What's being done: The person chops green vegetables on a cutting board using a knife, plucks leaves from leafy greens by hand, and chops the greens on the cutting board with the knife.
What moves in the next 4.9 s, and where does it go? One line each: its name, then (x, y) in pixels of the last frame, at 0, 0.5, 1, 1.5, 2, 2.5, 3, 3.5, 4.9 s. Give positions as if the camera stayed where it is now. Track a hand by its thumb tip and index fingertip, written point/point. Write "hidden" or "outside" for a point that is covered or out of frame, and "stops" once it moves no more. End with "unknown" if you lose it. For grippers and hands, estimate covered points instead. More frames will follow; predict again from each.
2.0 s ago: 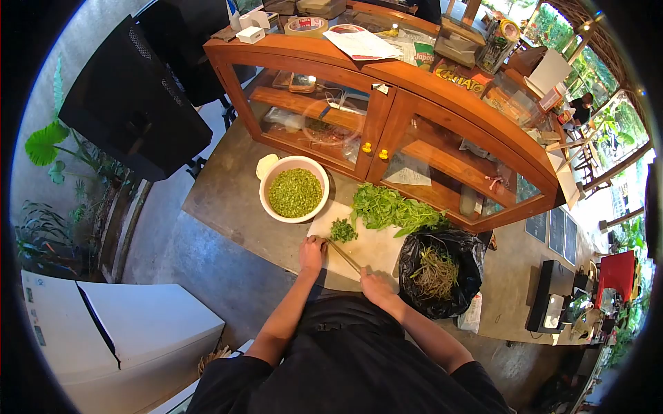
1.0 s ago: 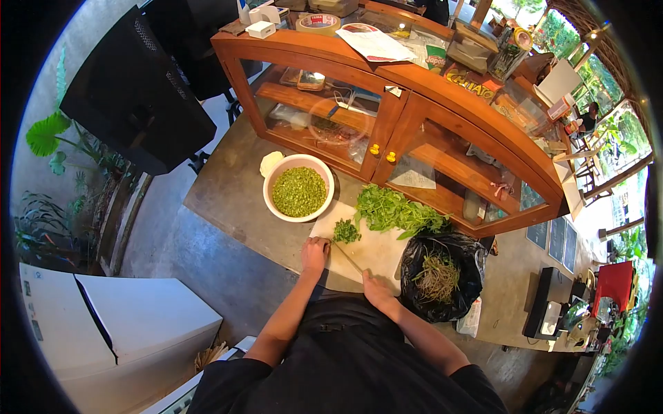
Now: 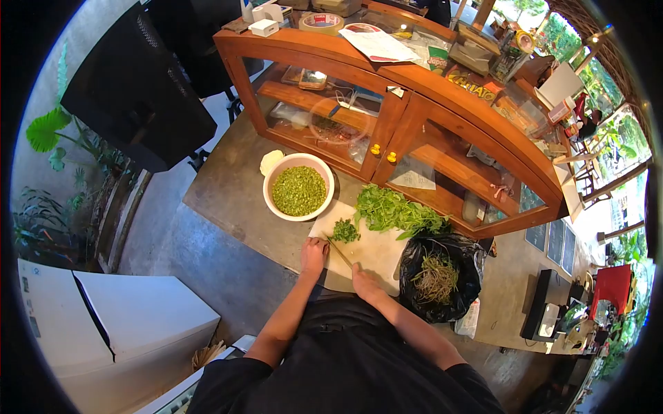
right hand: (358, 274)/(358, 270) (361, 277)/(361, 272) (364, 276)/(368, 268) (364, 282)/(365, 274) (368, 282)/(366, 275) (364, 282)/(367, 274) (365, 286)/(367, 278) (362, 280)/(360, 274) (362, 280)/(364, 276)

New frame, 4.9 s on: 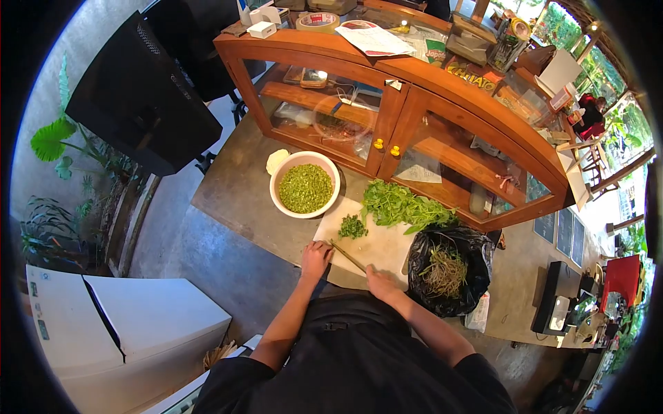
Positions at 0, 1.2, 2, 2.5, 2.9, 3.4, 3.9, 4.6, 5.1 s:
kitchen knife: (358, 264) (366, 238) (395, 250) (403, 256) (398, 271) stops
small bunch of green stems: (330, 249) (330, 231) (344, 233) (345, 237) (368, 206) (376, 198) (373, 197) (379, 211) (376, 224)
left hand: (332, 250)/(331, 246) (339, 230)/(330, 229) (354, 231)/(351, 232) (354, 234)/(353, 235) (373, 204)/(373, 201) (380, 199)/(380, 195) (383, 195)/(382, 194) (385, 204)/(385, 203) (381, 217)/(382, 217)
right hand: (370, 275)/(372, 271) (373, 253)/(376, 249) (383, 266)/(394, 265) (390, 268)/(401, 271) (402, 222)/(400, 219) (392, 210)/(391, 209) (401, 199)/(402, 200) (393, 209)/(393, 207) (383, 223)/(383, 222)

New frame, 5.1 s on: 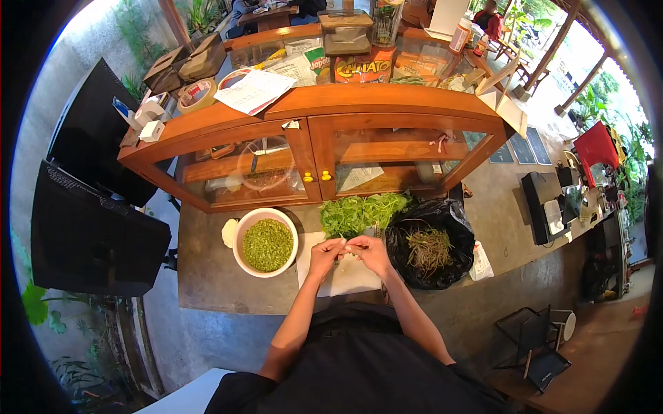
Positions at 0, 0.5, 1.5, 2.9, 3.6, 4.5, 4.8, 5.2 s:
kitchen knife: (384, 286) (384, 286) (384, 286) (350, 282) (340, 279) (346, 276) (346, 280) (340, 278)
small bunch of green stems: (343, 248) (347, 258) (351, 271) (316, 279) stops
left hand: (344, 240)/(345, 239) (348, 251)/(351, 253) (349, 269)/(347, 270) (316, 273)/(313, 272) stops
right hand: (348, 244)/(348, 242) (349, 250)/(349, 248) (356, 263)/(359, 265) (368, 289)/(357, 276) (364, 288)/(346, 275) (367, 285)/(350, 271) (371, 287)/(352, 274) (366, 286)/(346, 274)

